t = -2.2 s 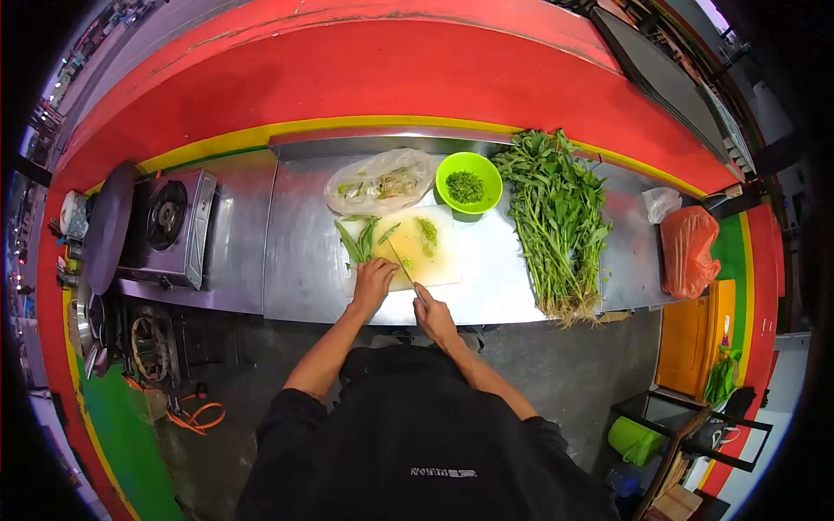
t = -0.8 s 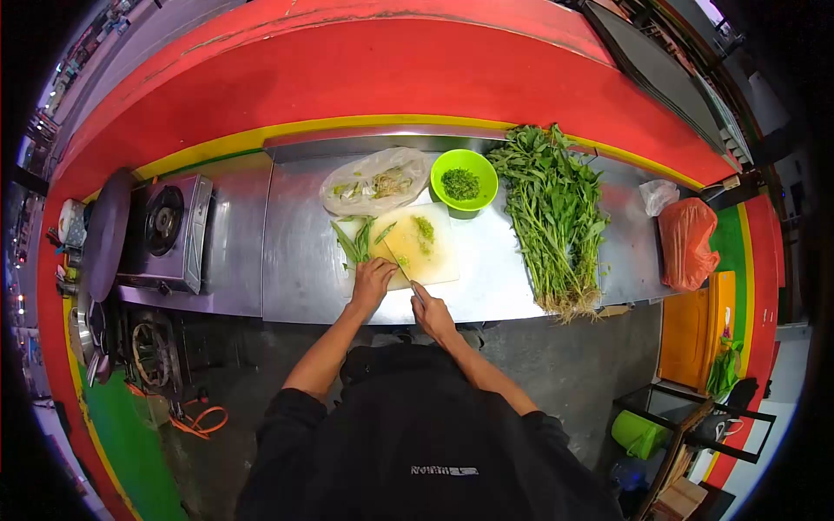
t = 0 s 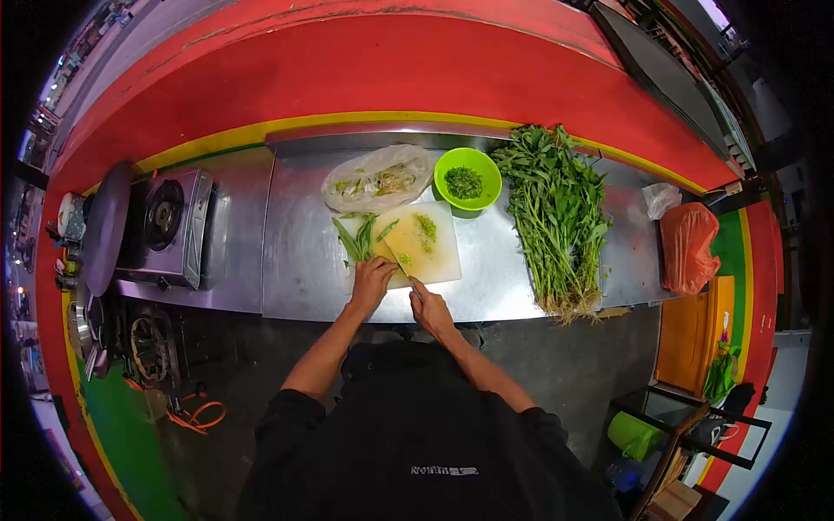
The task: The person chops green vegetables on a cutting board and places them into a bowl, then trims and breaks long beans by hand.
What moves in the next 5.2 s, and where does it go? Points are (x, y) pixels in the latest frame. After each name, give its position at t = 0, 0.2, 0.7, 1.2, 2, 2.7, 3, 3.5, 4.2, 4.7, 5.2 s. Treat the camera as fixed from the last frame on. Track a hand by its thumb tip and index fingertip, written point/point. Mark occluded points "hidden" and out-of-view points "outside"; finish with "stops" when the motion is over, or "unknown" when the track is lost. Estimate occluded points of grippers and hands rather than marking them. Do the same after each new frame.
right hand: (411, 292)/(412, 274) (411, 295)/(413, 277) (411, 290)/(413, 274) (411, 295)/(412, 275) (413, 298)/(414, 281) (414, 300)/(415, 282) (416, 292)/(416, 275) (426, 293)/(428, 281) (420, 303)/(421, 290) (417, 299)/(416, 284) (414, 292)/(415, 277)

